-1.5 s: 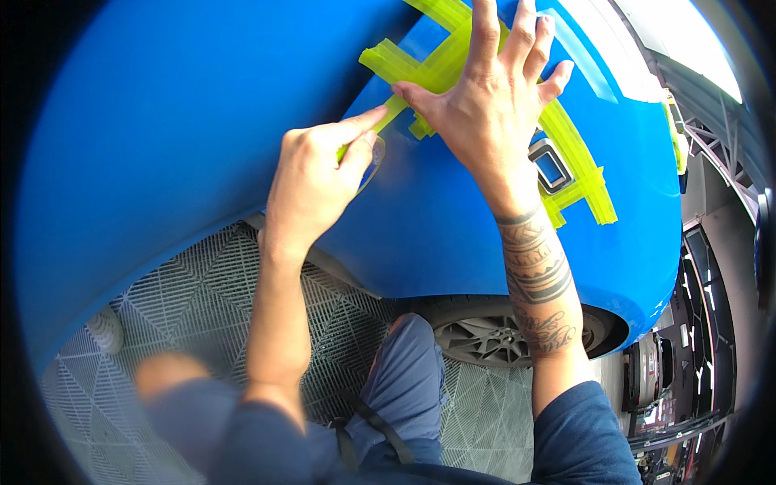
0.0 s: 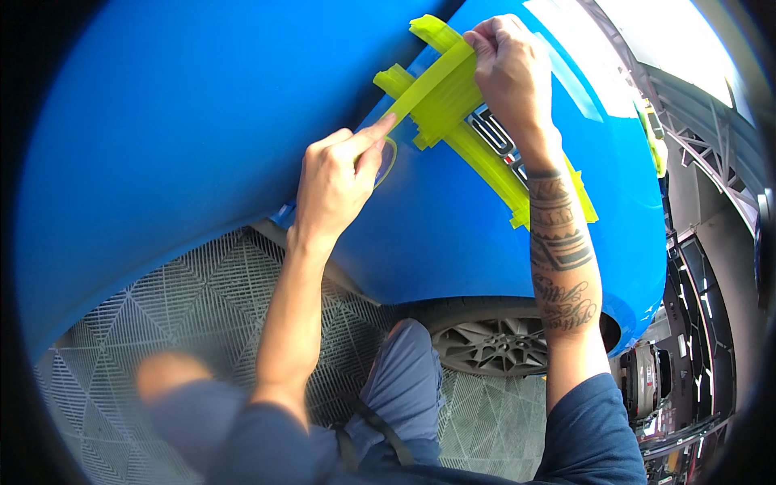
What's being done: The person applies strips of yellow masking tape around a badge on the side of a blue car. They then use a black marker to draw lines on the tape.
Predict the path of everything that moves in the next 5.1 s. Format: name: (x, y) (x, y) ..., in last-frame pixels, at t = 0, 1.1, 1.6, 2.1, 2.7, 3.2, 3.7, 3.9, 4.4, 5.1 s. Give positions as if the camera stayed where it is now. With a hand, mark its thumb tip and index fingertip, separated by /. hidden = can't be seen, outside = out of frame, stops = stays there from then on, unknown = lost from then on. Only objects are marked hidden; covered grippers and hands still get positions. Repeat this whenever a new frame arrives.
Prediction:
roll of yellow masking tape: (381, 161) (389, 271) (383, 158) (392, 144) (385, 154) (365, 143) (367, 177) (368, 191) (371, 224) (379, 156)
left hand: (376, 142)/(389, 114) (423, 260)/(427, 254) (408, 167)/(392, 105) (397, 141)/(389, 103) (351, 127)/(365, 97) (357, 134)/(371, 110) (369, 139)/(384, 118) (371, 138)/(383, 116) (402, 202)/(405, 176) (379, 131)/(380, 103)
right hand: (468, 34)/(476, 36) (416, 101)/(451, 24) (425, 127)/(423, 138) (444, 79)/(454, 84) (500, 15)/(505, 18) (463, 34)/(474, 34) (458, 52)/outside (412, 88)/(455, 10) (434, 66)/(464, 34) (460, 55)/(462, 59)

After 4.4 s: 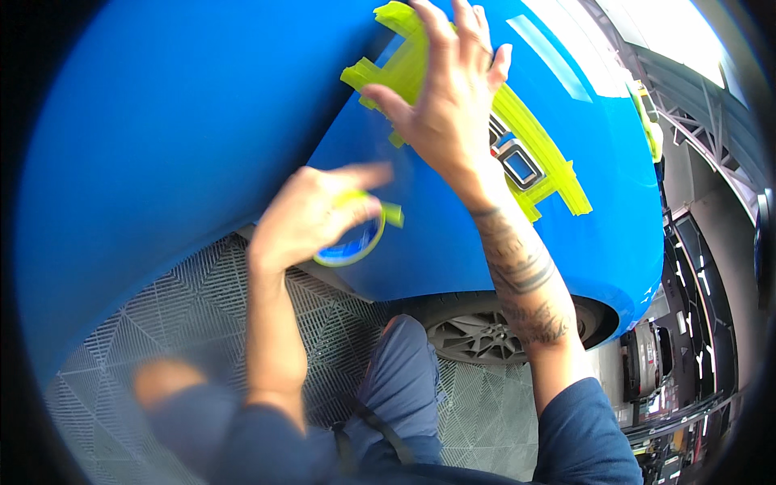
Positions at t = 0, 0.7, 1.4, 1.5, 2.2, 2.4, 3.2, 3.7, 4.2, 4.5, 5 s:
roll of yellow masking tape: (349, 233) (348, 164) (338, 172) (337, 173) (336, 176) (368, 267) (338, 159) (325, 150) (324, 155) (323, 158) (322, 162)
left hand: (381, 208)/(383, 178) (347, 137)/(347, 105) (331, 147)/(344, 118) (327, 144)/(342, 111) (341, 145)/(352, 126) (389, 243)/(394, 239) (347, 161)/(312, 94) (320, 140)/(332, 115) (328, 140)/(340, 113) (327, 140)/(339, 111) (334, 142)/(344, 115)
right hand: (406, 59)/(437, 22) (434, 45)/(438, 49) (434, 16)/(445, 17) (431, 18)/(445, 19) (375, 93)/outside (372, 94)/outside (415, 58)/(421, 65) (432, 3)/(438, 4) (422, 6)/outside (396, 50)/outside (371, 94)/(392, 3)

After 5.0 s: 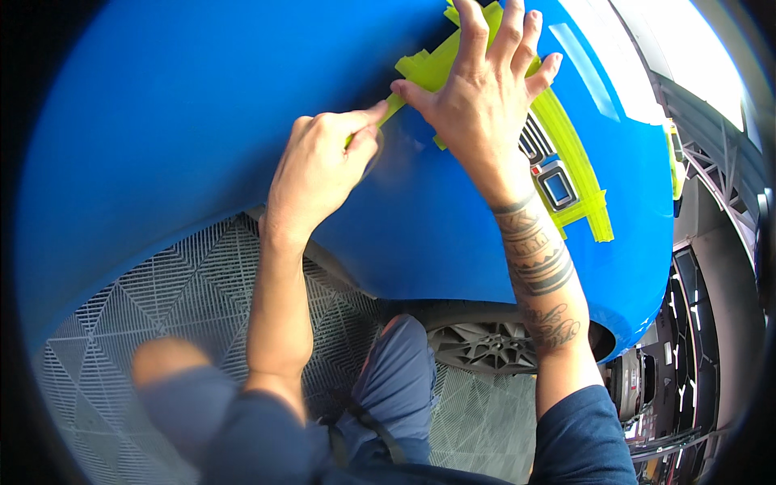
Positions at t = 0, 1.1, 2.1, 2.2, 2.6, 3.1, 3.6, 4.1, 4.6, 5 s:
roll of yellow masking tape: (361, 148) (309, 176) (592, 263) (618, 263) (625, 251) (610, 253) (615, 257) (616, 249) (710, 169) hidden
left hand: (378, 129)/(390, 102) (311, 144)/(323, 116) (513, 113)/(519, 57) (519, 113)/(525, 56) (526, 123)/(514, 57) (552, 217)/(577, 179) (502, 228)/(540, 191) (486, 105)/(516, 51) (650, 144)/(654, 131) (387, 115)/(385, 92)
right hand: (420, 84)/outside (407, 96)/(422, 9) (626, 297)/(615, 284) (650, 298)/(635, 282) (658, 286)/(647, 265) (649, 283)/(641, 261) (655, 279)/(640, 257) (654, 262)/(640, 249) (715, 178)/(709, 171) (657, 117)/(656, 113)

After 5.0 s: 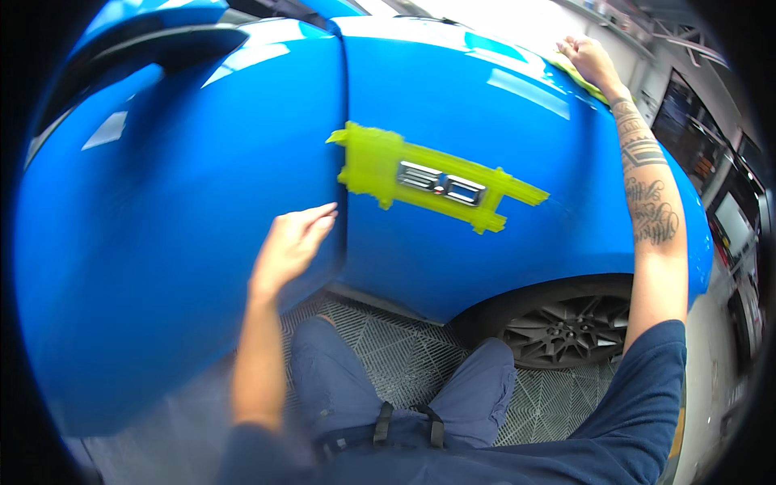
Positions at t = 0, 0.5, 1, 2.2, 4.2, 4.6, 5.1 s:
black marker: hidden (562, 26) (517, 46) (290, 229) (309, 128) (311, 127) (311, 143)
black marker cap: hidden hidden hidden (426, 267) (600, 101) stops
left hand: (329, 219)/(331, 204) (387, 158)/(351, 126) (365, 209)/(347, 180) (304, 228)/(311, 226) (335, 118)/(332, 120) (337, 121)/(335, 121) (336, 131)/(334, 131)
right hand: (561, 45)/(562, 41) (577, 29)/(577, 20) (576, 72)/(574, 59) (433, 276)/(425, 281) (599, 109)/(584, 97) stops

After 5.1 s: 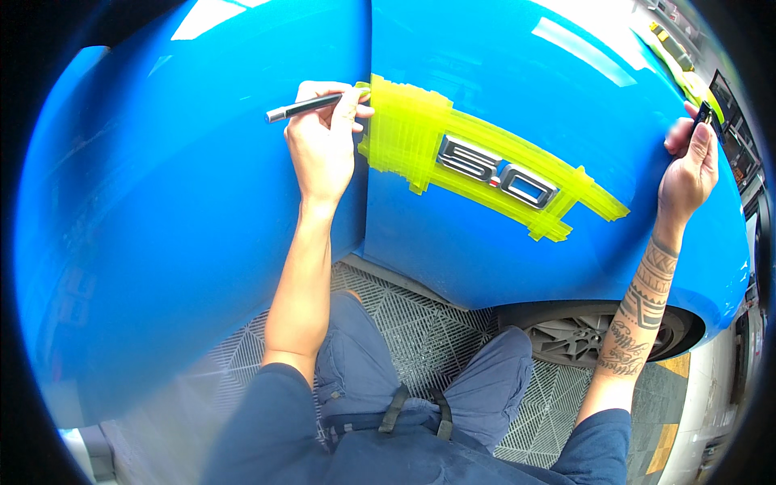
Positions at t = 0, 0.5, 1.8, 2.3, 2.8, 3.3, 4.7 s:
black marker: (315, 104) (309, 105) (318, 136) (318, 142) (324, 173) (326, 177) (439, 292)
black marker cap: (703, 115) (696, 112) (699, 112) (699, 111) (698, 111) (698, 111) (494, 301)
left hand: (352, 88)/(349, 88) (353, 88)/(347, 88) (353, 123)/(348, 123) (354, 133)/(350, 131) (353, 160)/(352, 157) (354, 166)/(352, 164) (472, 298)/(473, 286)
right hand: (702, 125)/(683, 102) (700, 124)/(680, 100) (700, 122)/(682, 99) (700, 123)/(682, 99) (700, 121)/(682, 99) (700, 121)/(681, 98) (504, 301)/(489, 298)

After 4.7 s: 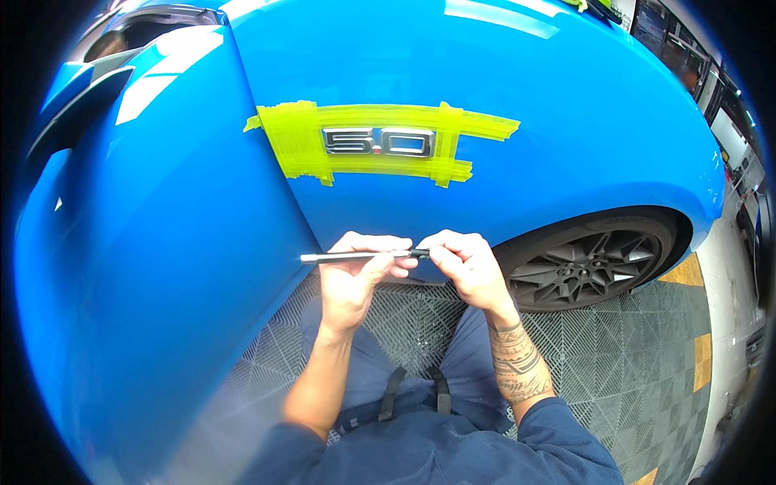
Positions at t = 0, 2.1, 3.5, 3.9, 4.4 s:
right hand: (429, 250)/(418, 252) (462, 263)/(458, 253) outside outside outside

